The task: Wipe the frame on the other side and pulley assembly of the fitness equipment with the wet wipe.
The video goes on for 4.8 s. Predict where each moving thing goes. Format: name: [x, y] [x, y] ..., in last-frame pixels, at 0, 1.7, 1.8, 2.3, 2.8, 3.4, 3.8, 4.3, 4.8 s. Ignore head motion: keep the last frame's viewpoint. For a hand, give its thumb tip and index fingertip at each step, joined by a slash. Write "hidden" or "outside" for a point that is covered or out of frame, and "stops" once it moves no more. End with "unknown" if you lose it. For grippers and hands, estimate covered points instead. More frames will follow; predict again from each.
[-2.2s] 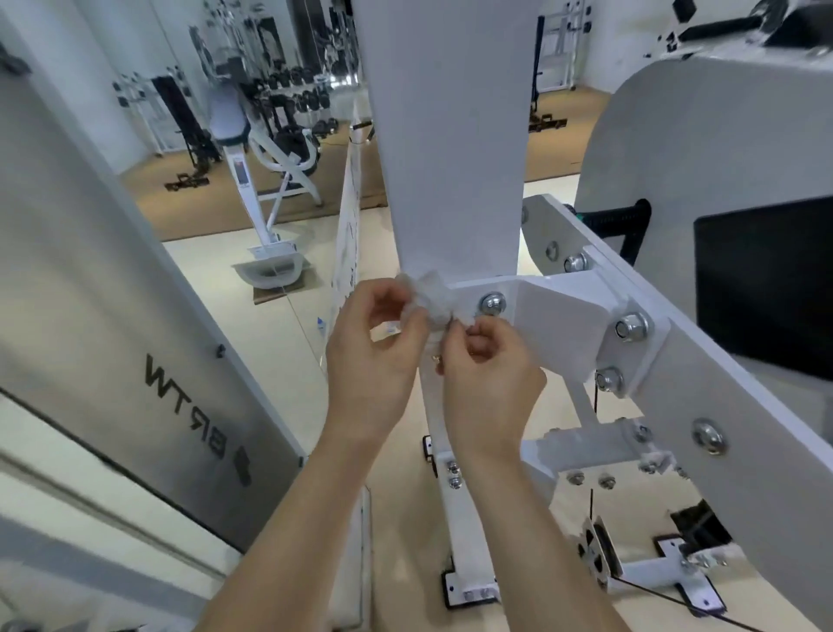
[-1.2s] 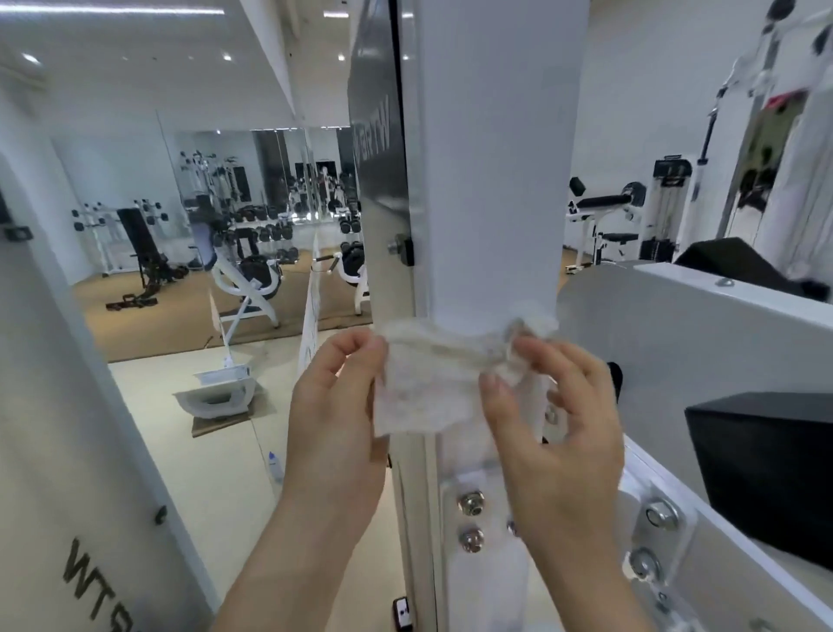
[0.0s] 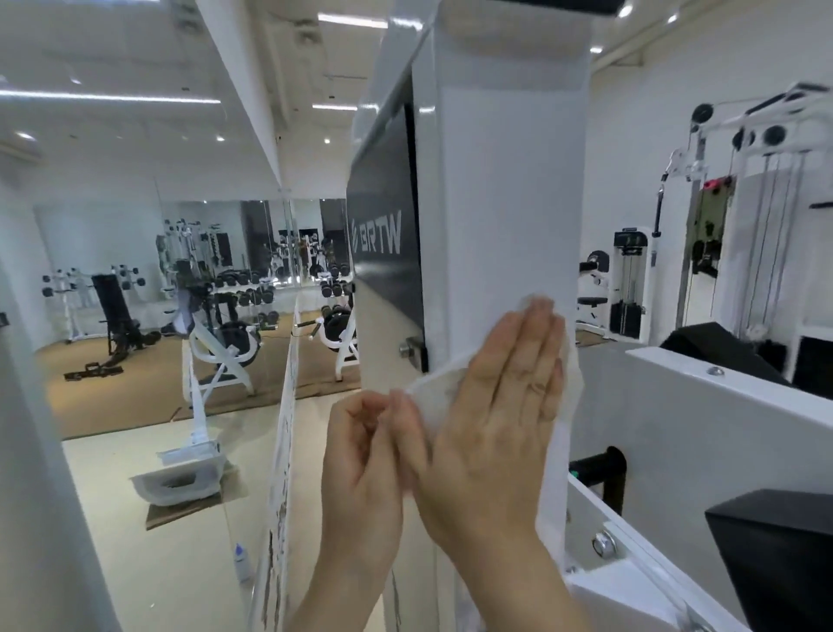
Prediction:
white wet wipe: [449, 388] [395, 272] [395, 305] [401, 352] [393, 395] [391, 387] [391, 367] hidden hidden
left hand: [397, 396]/[398, 400] [348, 371]/[341, 323] [357, 385]/[357, 339] [377, 391]/[392, 357] [409, 403]/[380, 360] [404, 388]/[394, 375] [425, 405]/[407, 365] [422, 479]/[415, 437] [422, 538]/[408, 499]
right hand: [408, 376]/[520, 314] [432, 269]/[442, 299] [430, 354]/[428, 316] [378, 424]/[371, 403] [447, 475]/[446, 412] [446, 461]/[414, 409] [473, 499]/[456, 416] [467, 526]/[469, 454] outside/[467, 588]

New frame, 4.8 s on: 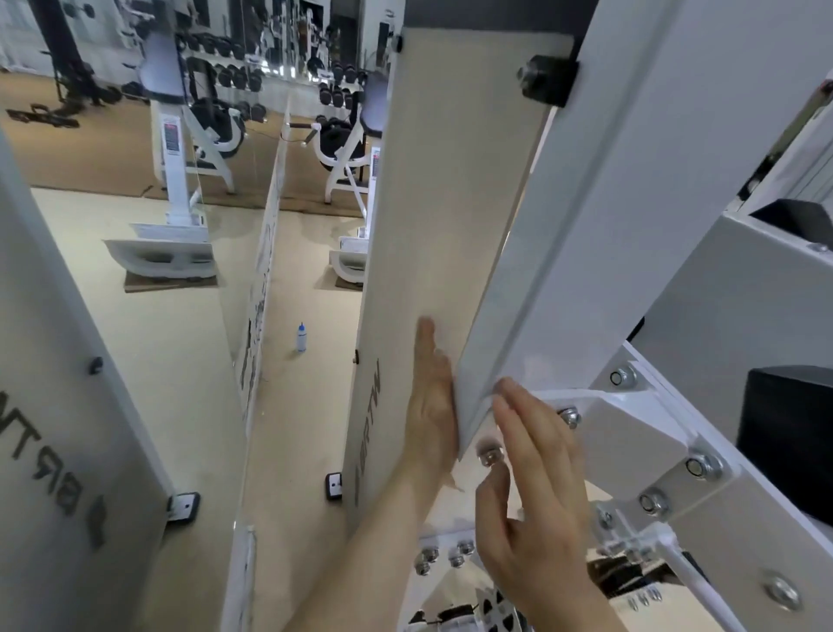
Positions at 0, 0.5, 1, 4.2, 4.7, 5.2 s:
white wet wipe: hidden hidden [408, 468] hidden [376, 628] [366, 627]
left hand: [446, 342]/[430, 306] [410, 391]/[398, 376] [412, 471]/[400, 440] unknown
right hand: [504, 453]/[496, 391] [430, 522]/[420, 449] [432, 547]/[412, 496] [374, 621]/[373, 601] [383, 606]/[374, 583] [378, 606]/[374, 589]

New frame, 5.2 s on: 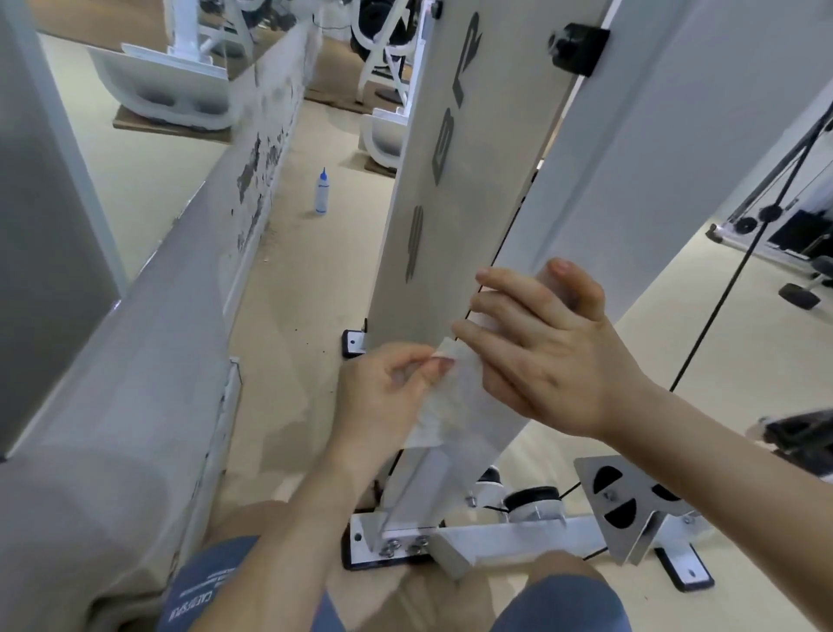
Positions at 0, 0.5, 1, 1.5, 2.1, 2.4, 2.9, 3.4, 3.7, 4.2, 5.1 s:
white wet wipe: [445, 397] [443, 325] [434, 317] [426, 310] [419, 332] [387, 387] [380, 426] [372, 454] [371, 498] [371, 461] [361, 570]
left hand: [446, 362]/[450, 361] [439, 289]/[462, 311] unknown
right hand: [486, 337]/[476, 309] [468, 331]/[467, 310] unknown

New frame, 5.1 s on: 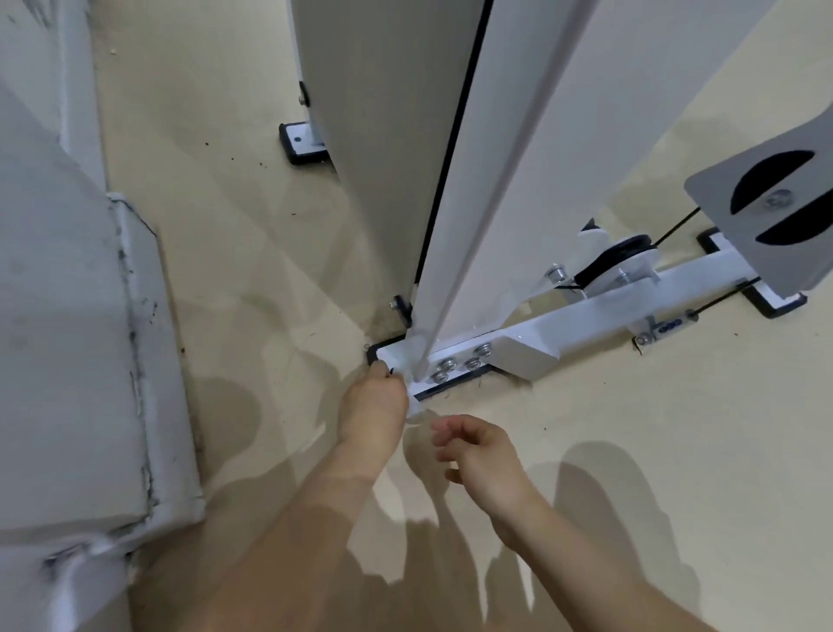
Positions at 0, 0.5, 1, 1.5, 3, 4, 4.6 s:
white wet wipe: [414, 405] [417, 389] [474, 372] [417, 397] [401, 388] hidden hidden
left hand: [388, 392]/[393, 387] [418, 376]/[412, 359] [404, 424]/[426, 386] [390, 418]/[404, 378] [394, 369]/[385, 385] unknown
right hand: [450, 448]/[429, 430] [420, 388]/[425, 382] [475, 378]/[471, 371] [413, 429]/[421, 436] [392, 375]/[385, 366] unknown

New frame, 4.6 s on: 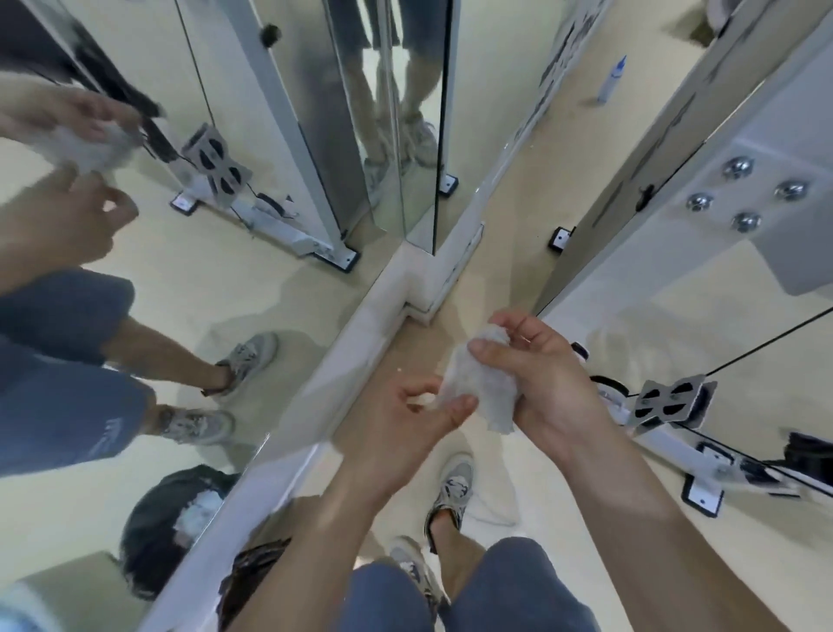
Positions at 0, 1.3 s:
white wet wipe: [479, 379] outside
left hand: [479, 396]/[478, 398] outside
right hand: [468, 347]/[485, 328] outside

